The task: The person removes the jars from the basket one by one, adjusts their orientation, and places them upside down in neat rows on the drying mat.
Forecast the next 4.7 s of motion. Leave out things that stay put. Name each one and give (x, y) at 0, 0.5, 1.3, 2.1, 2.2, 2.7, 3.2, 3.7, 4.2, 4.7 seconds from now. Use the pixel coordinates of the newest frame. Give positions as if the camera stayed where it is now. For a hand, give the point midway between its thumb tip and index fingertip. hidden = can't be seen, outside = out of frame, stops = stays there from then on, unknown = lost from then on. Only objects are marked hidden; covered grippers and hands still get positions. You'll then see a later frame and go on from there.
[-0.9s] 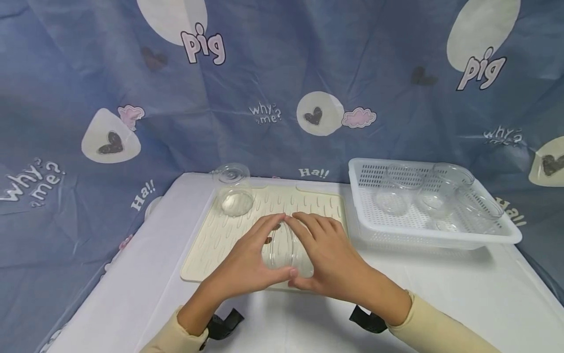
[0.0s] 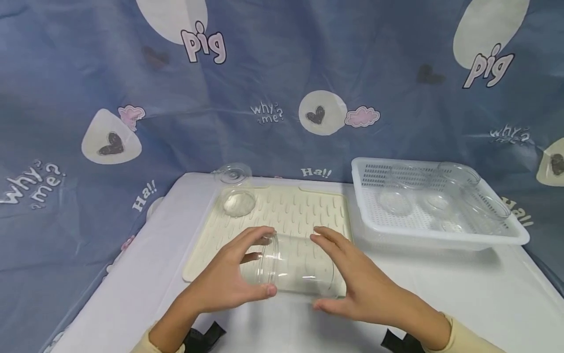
clear plastic jar: (299, 264) (301, 264) (316, 260) (350, 235) (352, 230) (335, 210) (321, 193) (309, 189) (298, 190) (294, 190)
left hand: (270, 255) (267, 243) (232, 264) (214, 262) stops
right hand: (306, 269) (319, 271) (333, 268) (367, 238) (368, 233) (343, 212) (321, 190) (306, 182) (293, 184) (288, 182)

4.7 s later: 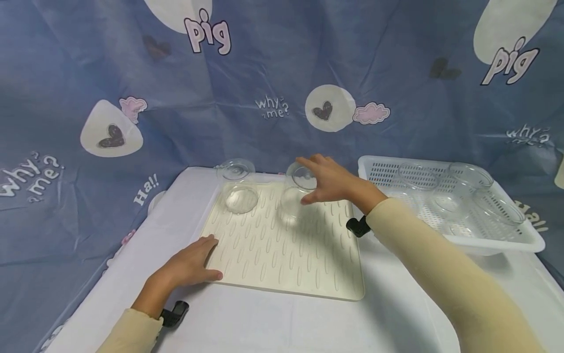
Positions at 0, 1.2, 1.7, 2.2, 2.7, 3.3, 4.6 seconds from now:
right hand: (292, 180) (287, 179) (286, 181) (291, 178) (317, 195) (384, 213) (460, 202)

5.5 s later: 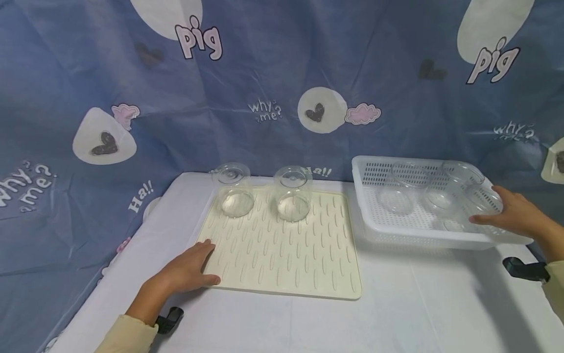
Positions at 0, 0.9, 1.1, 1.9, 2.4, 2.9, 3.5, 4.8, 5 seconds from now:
clear plastic jar: (468, 213) (465, 211) (465, 208) (477, 189) (452, 185) (412, 184) (342, 214) (297, 259) (293, 264)
right hand: (478, 204) (473, 204) (476, 200) (485, 174) (458, 170) (415, 175) (342, 208) (290, 258) (284, 263)

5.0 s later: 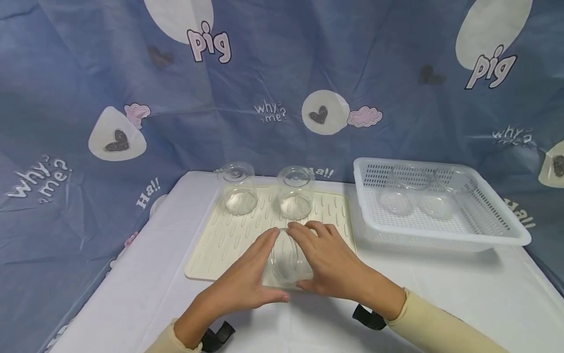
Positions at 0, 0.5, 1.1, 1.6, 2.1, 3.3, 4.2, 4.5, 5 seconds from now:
clear plastic jar: (295, 256) (294, 256) (297, 259) (297, 261) (285, 256) (301, 236) (253, 230) (240, 223) (228, 221)
left hand: (278, 258) (281, 254) (267, 256) (259, 251) (253, 242) (199, 262) stops
right hand: (286, 258) (278, 259) (294, 259) (304, 264) (304, 257) (309, 233) (247, 218) (233, 214) (217, 212)

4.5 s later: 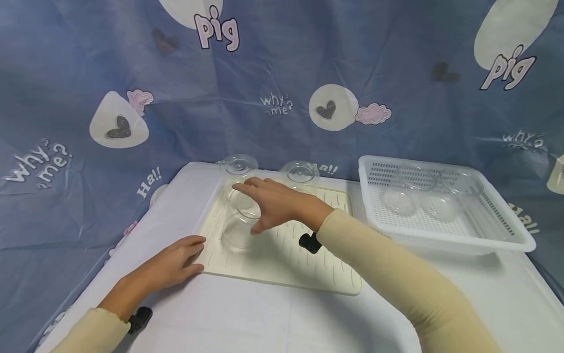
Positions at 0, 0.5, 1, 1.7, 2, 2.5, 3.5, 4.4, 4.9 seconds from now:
clear plastic jar: (242, 218) (230, 215) (226, 218) stops
right hand: (236, 209) (220, 206) (215, 207) (209, 208) (209, 209) (211, 206) (303, 203) (402, 169) (411, 172)

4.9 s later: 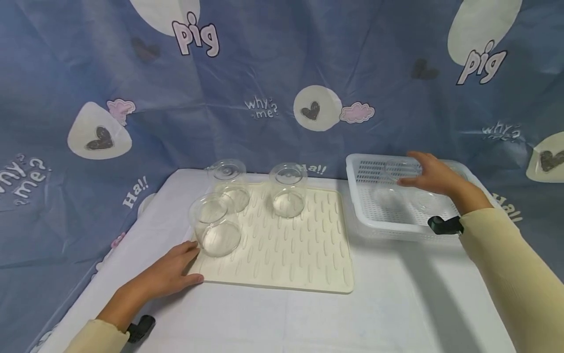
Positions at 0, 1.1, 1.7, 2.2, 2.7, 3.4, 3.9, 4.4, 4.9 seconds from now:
clear plastic jar: (395, 184) (390, 183) (390, 185) (397, 166) (393, 164) (367, 177) (323, 204) (304, 222) (307, 223)
right hand: (396, 168) (394, 173) (395, 174) (400, 156) (395, 153) (362, 169) (319, 196) (296, 214) (298, 217)

